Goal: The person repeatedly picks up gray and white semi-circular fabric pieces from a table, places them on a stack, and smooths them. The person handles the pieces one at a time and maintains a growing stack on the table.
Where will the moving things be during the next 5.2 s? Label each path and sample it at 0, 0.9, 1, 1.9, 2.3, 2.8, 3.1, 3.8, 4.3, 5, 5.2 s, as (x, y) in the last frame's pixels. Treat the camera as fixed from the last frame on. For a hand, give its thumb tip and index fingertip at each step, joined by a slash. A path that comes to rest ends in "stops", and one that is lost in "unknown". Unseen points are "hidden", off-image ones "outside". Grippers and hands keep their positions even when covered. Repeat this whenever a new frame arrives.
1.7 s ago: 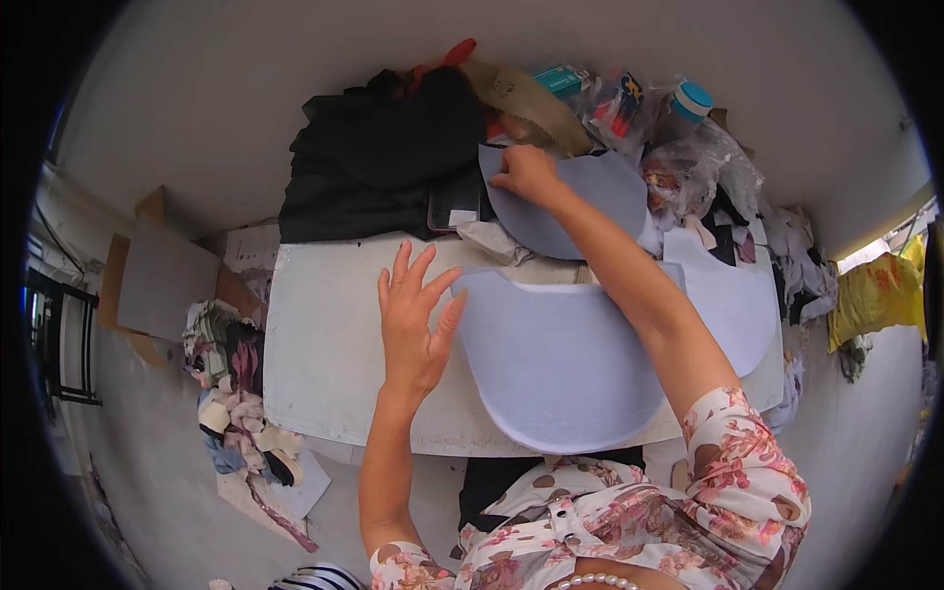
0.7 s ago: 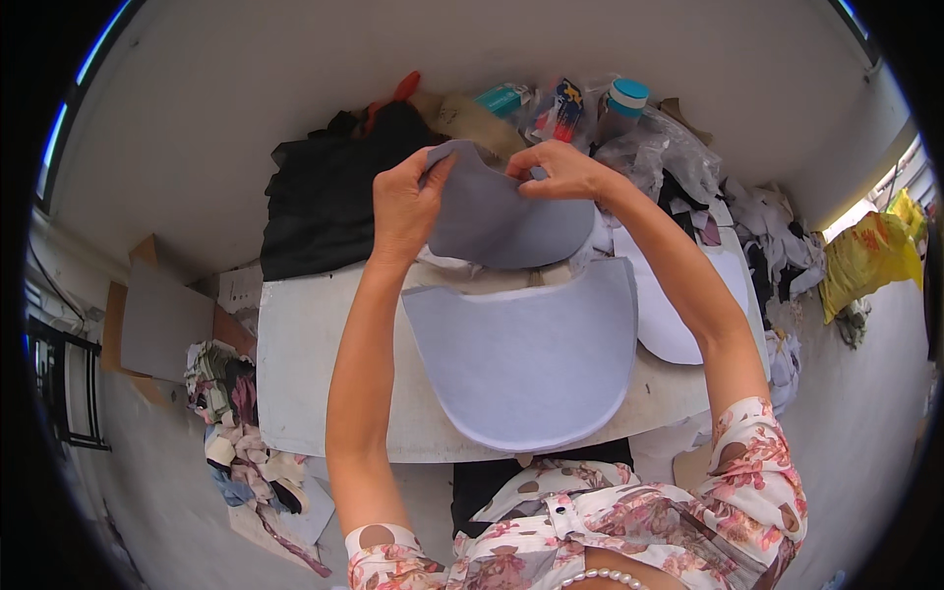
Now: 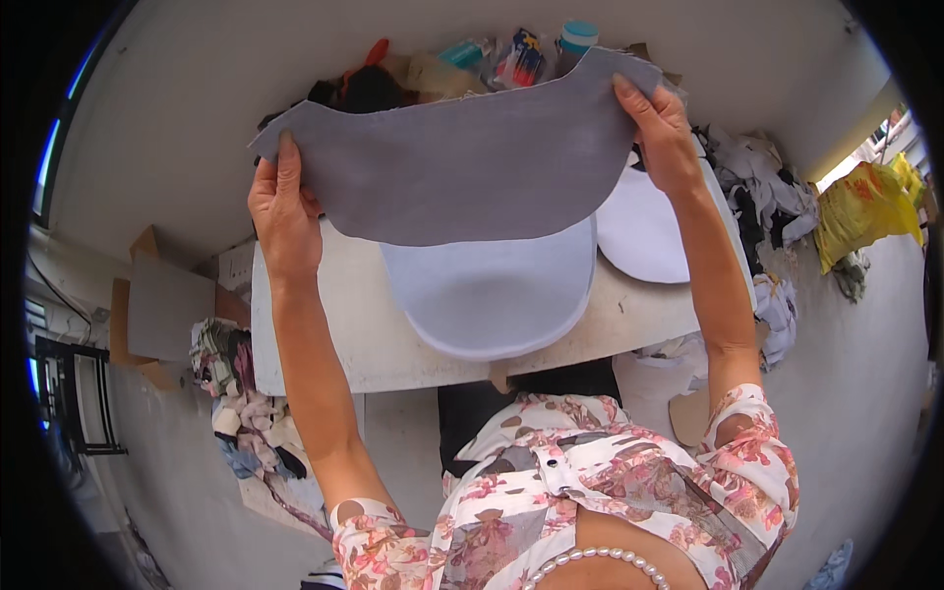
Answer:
gray semi-circular fabric piece: (460, 165) (485, 266) (487, 265) (485, 264) (504, 270) (545, 268) stops
white semi-circular fabric piece: (643, 229) (643, 229) (643, 229) (643, 229) (643, 229) (660, 220) (659, 223) (663, 222) (663, 222) (775, 269) (750, 251)
left hand: (288, 142)/(303, 141) (385, 224)/(389, 239) (388, 224)/(389, 242) (413, 238)/(387, 200) (461, 284)/(449, 237) (438, 256)/(425, 217) (465, 202)/(464, 178) (610, 154)/(599, 137) (592, 165)/(600, 160) (729, 202)/(713, 204) (751, 208)/(729, 210)
right hand: (619, 80)/(595, 89) (571, 181)/(575, 196) (569, 181)/(574, 194) (520, 315)/(488, 260) (525, 283)/(511, 228) (598, 193)/(606, 189) (611, 190)/(612, 192) (649, 177)/(647, 171) (725, 190)/(716, 184) (785, 247)/(787, 239) (725, 233)/(734, 221)

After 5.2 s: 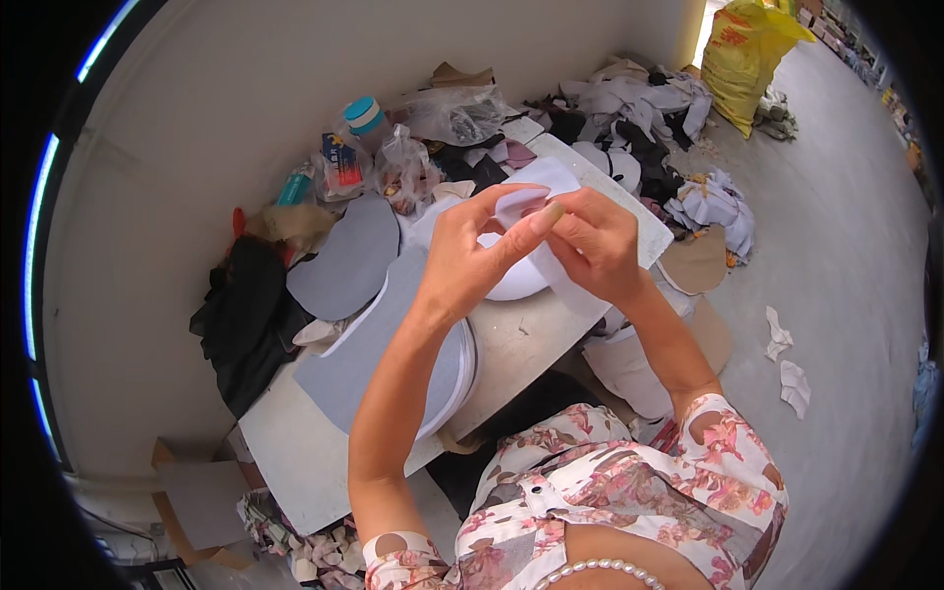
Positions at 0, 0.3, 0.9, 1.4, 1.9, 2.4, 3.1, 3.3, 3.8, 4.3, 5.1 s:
white semi-circular fabric piece: (552, 243) (506, 278) (403, 318) (365, 402) (383, 456) (439, 403) (435, 369) (431, 370) (456, 373) (486, 378) (486, 378)
gray semi-circular fabric piece: (348, 263) (348, 263) (348, 263) (348, 263) (348, 263) (348, 263) (348, 263) (348, 263) (348, 263) (372, 259) (329, 282)
left hand: (531, 195)/(536, 197) (473, 197)/(492, 188) (301, 282)/(311, 243) (274, 384)/(264, 341) (272, 530)/(237, 499) (293, 436)/(298, 438) (309, 384)/(310, 397) (307, 389)/(294, 390) (375, 402)/(344, 371) (285, 377)/(277, 368) (265, 279)/(266, 272)
right hand: (546, 225)/(540, 210) (516, 240)/(489, 166) (509, 225)/(490, 214) (395, 332)/(327, 290) (447, 364)/(431, 350) (440, 303)/(432, 295) (436, 272)/(446, 267) (427, 273)/(432, 247) (407, 334)/(383, 297) (307, 286)/(310, 278) (288, 272)/(272, 264)

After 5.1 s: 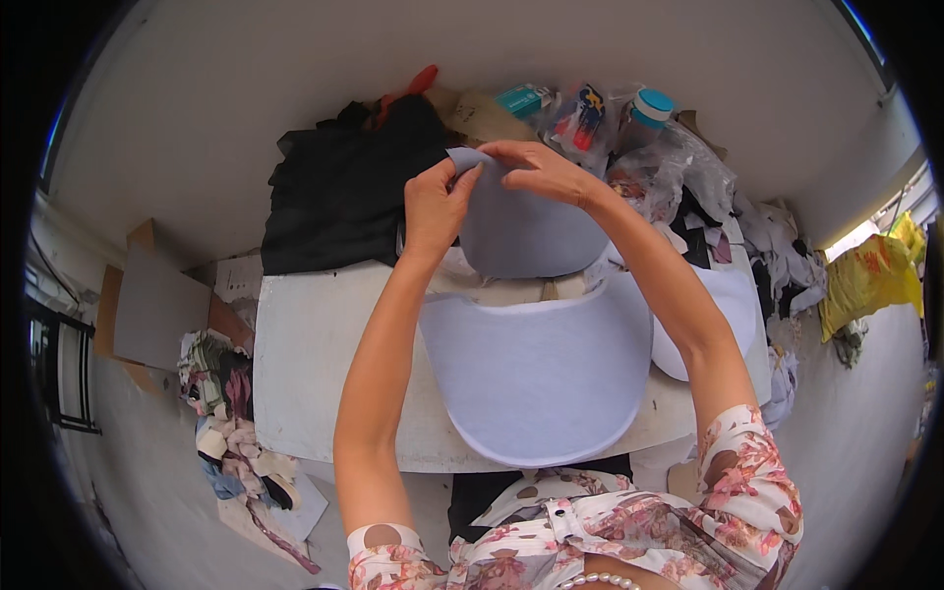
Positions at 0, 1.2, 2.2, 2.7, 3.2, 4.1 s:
gray semi-circular fabric piece: (531, 224) (537, 372) (526, 363) (517, 368) (517, 355) (517, 355)
white semi-circular fabric piece: (715, 317) (715, 317) (715, 317) (715, 317) (697, 317) (728, 341)
left hand: (475, 169)/(475, 161) (358, 348)/(367, 322) (423, 306)/(409, 300) (474, 359)/(467, 314) (474, 320)/(466, 289) (709, 280)/(708, 263)
right hand: (509, 184)/(487, 160) (716, 283)/(691, 278) (618, 269)/(635, 247) (577, 341)/(578, 289) (641, 273)/(645, 272) (728, 296)/(724, 236)

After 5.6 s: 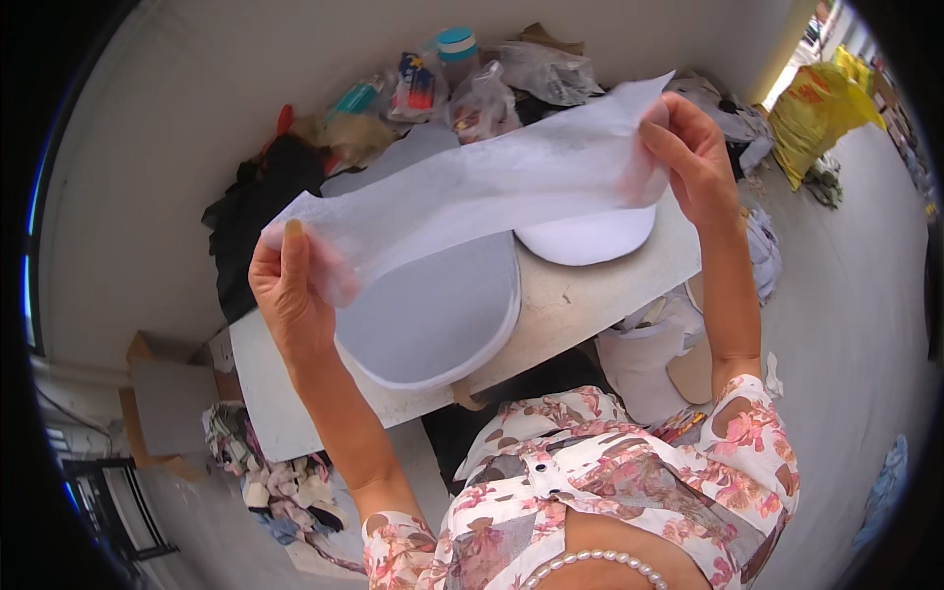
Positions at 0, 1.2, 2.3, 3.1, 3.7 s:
white semi-circular fabric piece: (472, 189) (432, 315) stops
gray semi-circular fabric piece: (401, 156) (401, 156) (420, 184) (378, 203) (318, 201)
left hand: (281, 230)/(299, 240) (328, 302)/(325, 308) (320, 315)/(314, 302) (318, 182)/(322, 182) (223, 230)/(234, 224)
right hand: (648, 127)/(637, 125) (496, 215)/(504, 201) (353, 199)/(361, 188) (331, 182)/(313, 173) (430, 105)/(426, 104)

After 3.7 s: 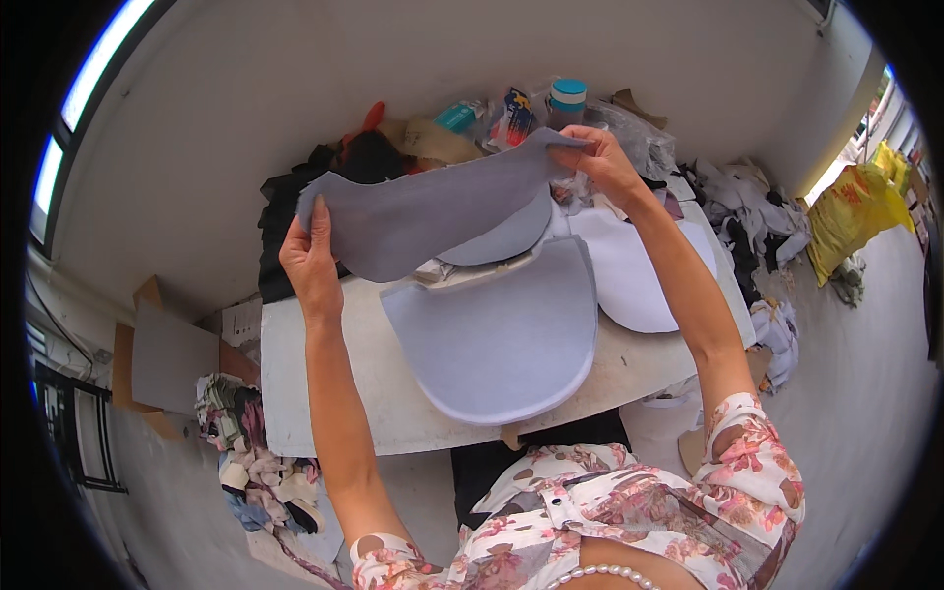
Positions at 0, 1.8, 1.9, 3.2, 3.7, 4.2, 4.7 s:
gray semi-circular fabric piece: (435, 209) (511, 336) (512, 335) (618, 323) stops
white semi-circular fabric piece: (642, 273) (642, 273) (642, 273) (654, 274) (675, 277) (680, 237) (573, 311)
left hand: (322, 204)/(333, 202) (445, 343)/(430, 301) (444, 344)/(429, 302) (584, 234)/(572, 218) (652, 210)/(648, 208) (593, 169)/(593, 175) (351, 293)/(373, 286)
right hand: (552, 154)/(547, 151) (531, 304)/(526, 257) (530, 304)/(524, 259) (648, 225)/(646, 221) (677, 220)/(671, 173) (740, 245)/(740, 242) (707, 258)/(693, 269)

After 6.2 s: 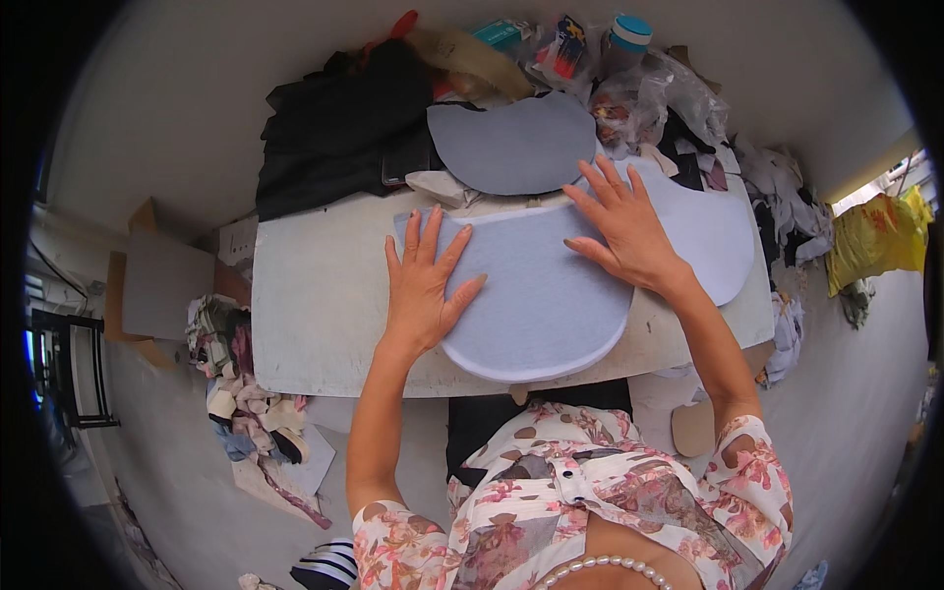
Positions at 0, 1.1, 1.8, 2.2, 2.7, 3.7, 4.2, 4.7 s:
gray semi-circular fabric piece: (515, 146) (500, 145) (482, 114) (518, 235) (513, 276) (518, 289) (518, 278) (518, 278)
left hand: (482, 282)/(467, 234) (448, 97)/(452, 106) (352, 90)/(365, 85) (309, 204)/(328, 178) (374, 221)/(385, 216) (463, 275)/(457, 230) (440, 233)/(433, 195) (628, 180)/(605, 174)
right hand: (573, 229)/(568, 183) (462, 106)/(455, 90) (617, 83)/(608, 76) (693, 141)/(665, 129) (636, 176)/(618, 180) (555, 258)/(552, 204) (624, 195)/(633, 193) (668, 192)/(668, 193)

